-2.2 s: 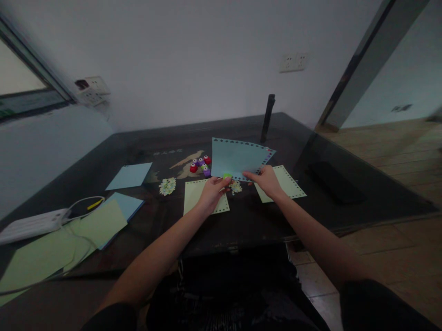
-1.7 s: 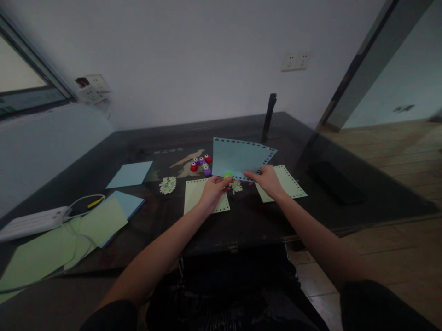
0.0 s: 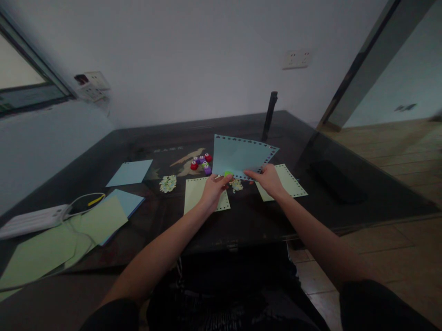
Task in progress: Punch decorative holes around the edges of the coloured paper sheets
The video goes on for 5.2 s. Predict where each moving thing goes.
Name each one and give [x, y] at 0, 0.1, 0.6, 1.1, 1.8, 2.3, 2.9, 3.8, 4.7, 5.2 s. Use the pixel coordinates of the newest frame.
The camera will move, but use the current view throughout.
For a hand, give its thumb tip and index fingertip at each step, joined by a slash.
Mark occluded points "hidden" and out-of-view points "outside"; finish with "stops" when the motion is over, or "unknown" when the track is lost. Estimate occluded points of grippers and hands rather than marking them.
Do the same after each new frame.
blue paper sheet with punched edges: [242, 156] [242, 156] [241, 157] [243, 159] [250, 160] [251, 159] [254, 156] [282, 136] [293, 137] [299, 133]
lime green craft punch: [229, 175] [229, 175] [228, 174] [231, 176] [237, 177] [237, 178] [241, 182] [241, 183] [246, 164] hidden
left hand: [232, 176]/[228, 174] [233, 175]/[228, 174] [233, 176]/[229, 174] [234, 176]/[231, 172] [244, 177]/[240, 174] [244, 178]/[241, 177] [248, 189]/[239, 173] [241, 191]/[244, 174] [247, 166]/[246, 162] [257, 157]/[252, 157]
right hand: [244, 172]/[246, 172] [244, 172]/[246, 173] [244, 172]/[246, 173] [245, 172]/[246, 171] [253, 175]/[253, 172] [253, 175]/[254, 175] [254, 173]/[255, 171] [276, 156]/[276, 157] [285, 156]/[285, 157] [289, 154]/[289, 156]

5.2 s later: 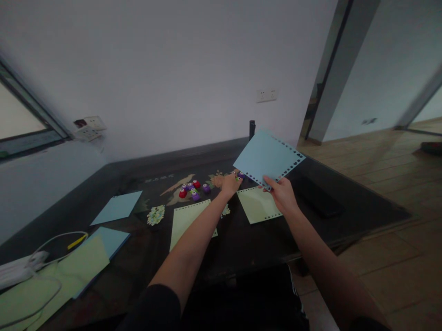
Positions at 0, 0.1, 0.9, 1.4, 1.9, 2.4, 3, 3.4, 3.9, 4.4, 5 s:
blue paper sheet with punched edges: [267, 158] [265, 161] [243, 176] [234, 188] [254, 187] [260, 203] [260, 204] [260, 204] [254, 205] stops
left hand: [241, 180]/[238, 180] [240, 179]/[238, 180] [216, 184]/[222, 189] [219, 196]/[220, 200] [239, 198]/[239, 196] [247, 211]/[250, 211] [247, 214]/[250, 210] [248, 214]/[250, 210] [212, 203]/[215, 202] [185, 217]/[184, 204] [185, 220]/[183, 209]
right hand: [263, 177]/[264, 178] [261, 178]/[263, 179] [248, 190]/[248, 192] [253, 187]/[253, 186] [271, 181]/[272, 176] [275, 193]/[272, 188] [275, 196]/[272, 192] [275, 196]/[273, 192] [261, 193]/[258, 190] [207, 206]/[207, 202] [206, 209]/[206, 201]

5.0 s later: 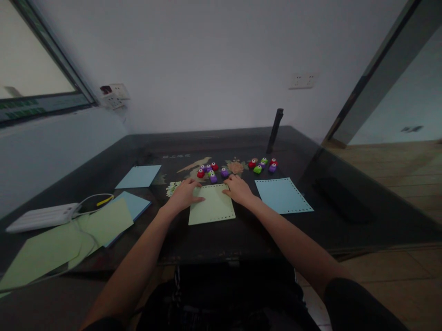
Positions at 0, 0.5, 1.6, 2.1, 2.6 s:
pale green paper sheet with punched edges: [211, 202] [210, 199] [210, 174] [193, 164] [198, 165]
left hand: [203, 199]/[201, 188] [200, 186]/[198, 179] [209, 188]/[204, 193] [199, 177]/[196, 178] [207, 182]/[204, 180]
right hand: [224, 192]/[224, 185] [225, 184]/[226, 180] [228, 173]/[227, 172] [230, 170]/[232, 173] [222, 173]/[225, 171]

